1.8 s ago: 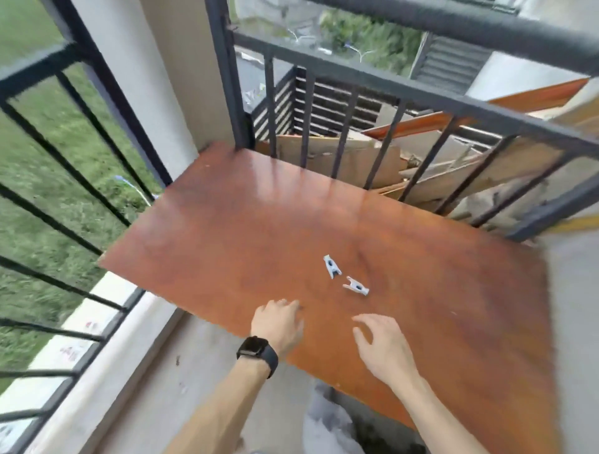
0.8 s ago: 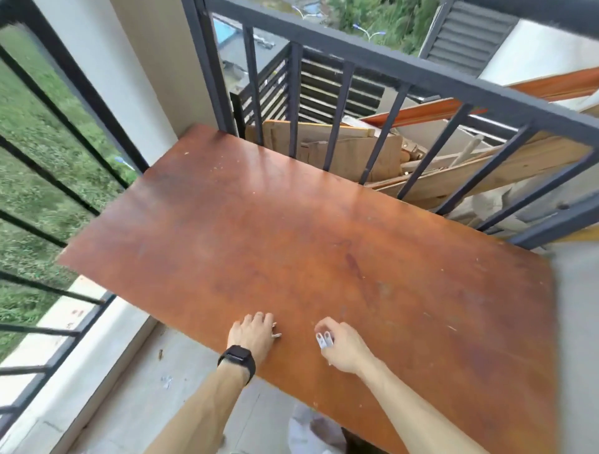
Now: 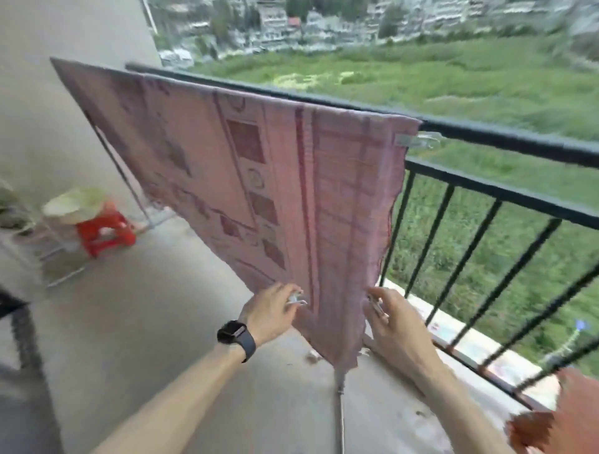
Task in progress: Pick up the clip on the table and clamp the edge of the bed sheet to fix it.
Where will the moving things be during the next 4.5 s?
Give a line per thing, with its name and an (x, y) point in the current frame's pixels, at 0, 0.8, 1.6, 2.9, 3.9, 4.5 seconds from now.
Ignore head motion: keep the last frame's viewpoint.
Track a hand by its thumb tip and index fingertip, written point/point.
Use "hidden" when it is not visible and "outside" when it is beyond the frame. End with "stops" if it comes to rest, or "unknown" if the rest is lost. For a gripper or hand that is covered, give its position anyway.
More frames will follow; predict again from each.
pale grey plastic clip: (297, 300) (16, 164) outside (50, 119) (59, 68) (57, 66)
pale grey plastic clip: (378, 307) (85, 152) hidden (63, 107) hidden (56, 43)
pink patterned bed sheet: (267, 192) (267, 192) (267, 192) (267, 192) (63, 78) (65, 77)
left hand: (297, 301)/(300, 288) (18, 166)/(16, 150) outside (51, 119)/(51, 118) (61, 64)/(66, 66) (59, 61)/(62, 63)
right hand: (365, 304)/(364, 292) (96, 153)/(77, 139) (47, 123)/(41, 121) (59, 107)/(56, 106) (52, 57)/(59, 58) (48, 44)/(50, 40)

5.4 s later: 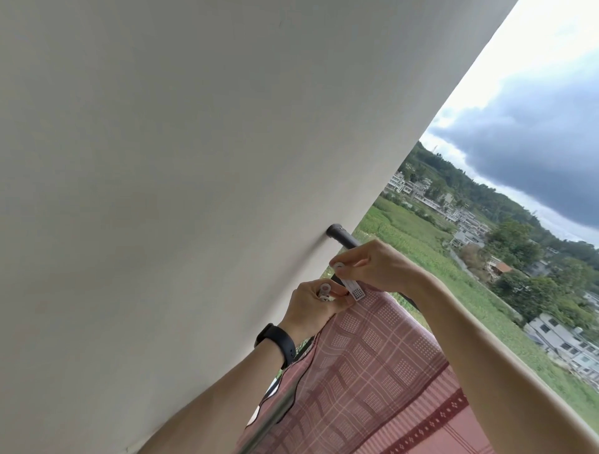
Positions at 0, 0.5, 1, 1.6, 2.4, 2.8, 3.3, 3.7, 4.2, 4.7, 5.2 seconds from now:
pale grey plastic clip: (324, 293) (262, 363) (256, 407) (240, 421) outside outside outside outside outside outside outside
pink patterned bed sheet: (374, 388) (398, 414) (390, 428) (370, 421) outside outside outside outside outside outside outside
left hand: (355, 298)/(350, 295) (276, 374)/(284, 356) (263, 405)/(256, 413) (255, 428)/(254, 423) outside outside outside outside outside/(230, 452) outside outside
right hand: (334, 269)/(329, 263) (294, 384)/(297, 379) (272, 428)/(275, 439) (258, 408)/(251, 425) (266, 417)/(256, 452) (264, 420)/outside (264, 424)/outside (265, 424)/outside (266, 423)/(254, 448) outside (225, 436)/(228, 440)

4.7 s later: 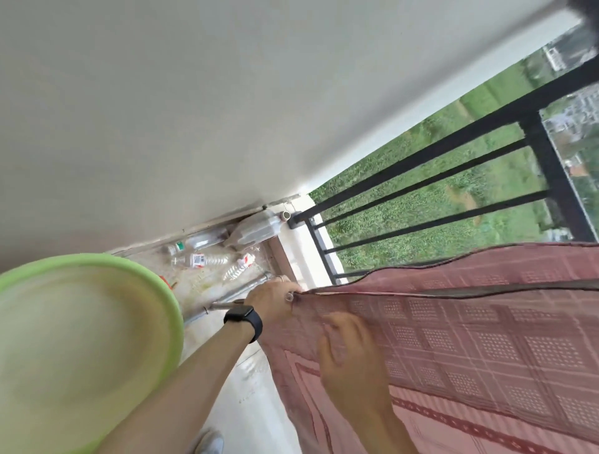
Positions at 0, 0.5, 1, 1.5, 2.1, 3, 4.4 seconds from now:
pale grey plastic clip: (289, 297) (283, 298) (279, 304) (274, 306) (267, 308) (223, 301) (269, 293)
pink patterned bed sheet: (449, 360) (422, 363) (412, 362) (394, 368) (382, 369) (377, 379) (391, 374)
left hand: (302, 296)/(307, 297) (280, 295)/(296, 291) (280, 300)/(288, 290) (288, 288)/(292, 297) (280, 302)/(288, 297) (232, 306)/(233, 294) (263, 297)/(266, 282)
right hand: (322, 330)/(320, 322) (308, 281)/(307, 283) (272, 319)/(272, 323) (306, 304)/(294, 311) (286, 294)/(279, 301) stops

